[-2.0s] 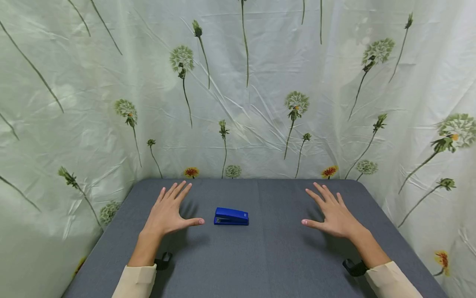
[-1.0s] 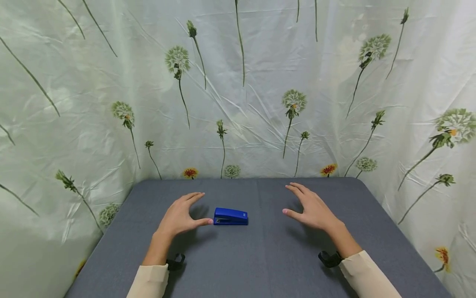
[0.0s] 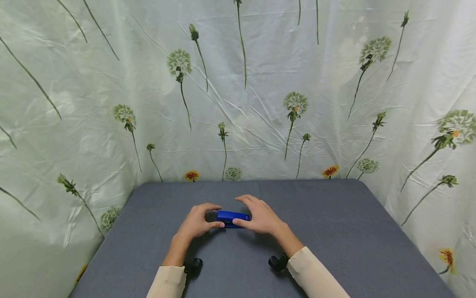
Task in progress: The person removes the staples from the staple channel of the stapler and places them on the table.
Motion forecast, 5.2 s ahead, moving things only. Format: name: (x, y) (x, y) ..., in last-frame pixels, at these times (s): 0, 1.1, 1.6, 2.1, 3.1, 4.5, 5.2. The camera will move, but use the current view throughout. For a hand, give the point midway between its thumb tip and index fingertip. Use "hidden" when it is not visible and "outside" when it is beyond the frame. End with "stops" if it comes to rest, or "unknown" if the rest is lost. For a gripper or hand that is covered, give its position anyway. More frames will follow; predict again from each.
right hand: (232, 210) (217, 218) (219, 215) (225, 210) (244, 205) (264, 211) (268, 216)

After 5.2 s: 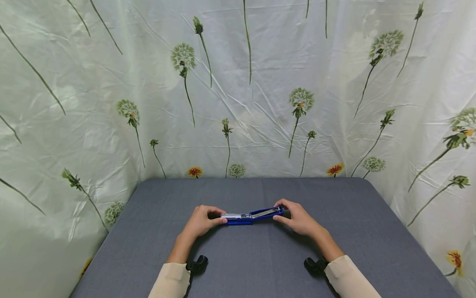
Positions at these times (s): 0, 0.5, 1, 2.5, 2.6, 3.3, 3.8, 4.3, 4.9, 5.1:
silver strip of staples: (237, 215) (237, 215) (237, 215) (236, 215) (235, 215) (235, 215) (234, 215) (235, 214) (243, 211) (251, 208)
right hand: (272, 214) (270, 213) (255, 209) (237, 222) (237, 222) (235, 220) (233, 217) (233, 217) (242, 212) (249, 210)

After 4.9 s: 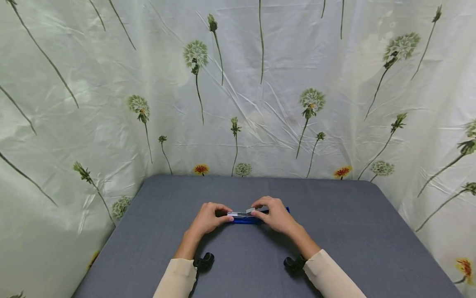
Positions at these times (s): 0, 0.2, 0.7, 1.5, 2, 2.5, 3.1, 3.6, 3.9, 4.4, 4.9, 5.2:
silver strip of staples: (251, 210) (258, 208) (279, 204) (299, 208) (302, 215) (302, 219) stops
right hand: (249, 212) (257, 210) (278, 207) (299, 211) (303, 218) (302, 221) (304, 223) (304, 224) (304, 222) (289, 206) (257, 206) (241, 214)

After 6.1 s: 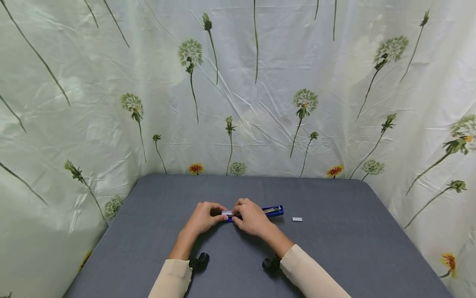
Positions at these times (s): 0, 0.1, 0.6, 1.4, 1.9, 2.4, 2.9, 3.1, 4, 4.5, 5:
blue stapler: (231, 219) (231, 219) (231, 219) (231, 219) (231, 219) (238, 219) (243, 218) stops
silver strip of staples: (228, 213) (227, 213) (227, 213) (228, 212) (229, 211) (235, 209) (253, 202) (259, 200) (294, 196) (306, 207) (309, 215)
right hand: (229, 219) (229, 219) (228, 217) (226, 213) (227, 213) (235, 211) (253, 204) (260, 203) (296, 199) (308, 209) (311, 218)

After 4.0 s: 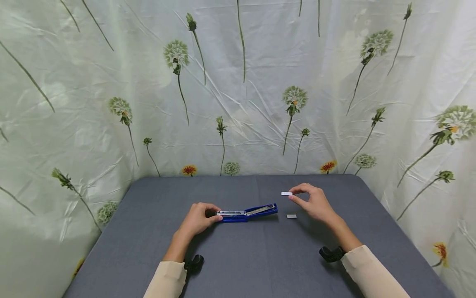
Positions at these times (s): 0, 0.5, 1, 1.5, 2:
silver strip of staples: (286, 194) (299, 204) (303, 212) stops
right hand: (288, 197) (301, 206) (304, 215) stops

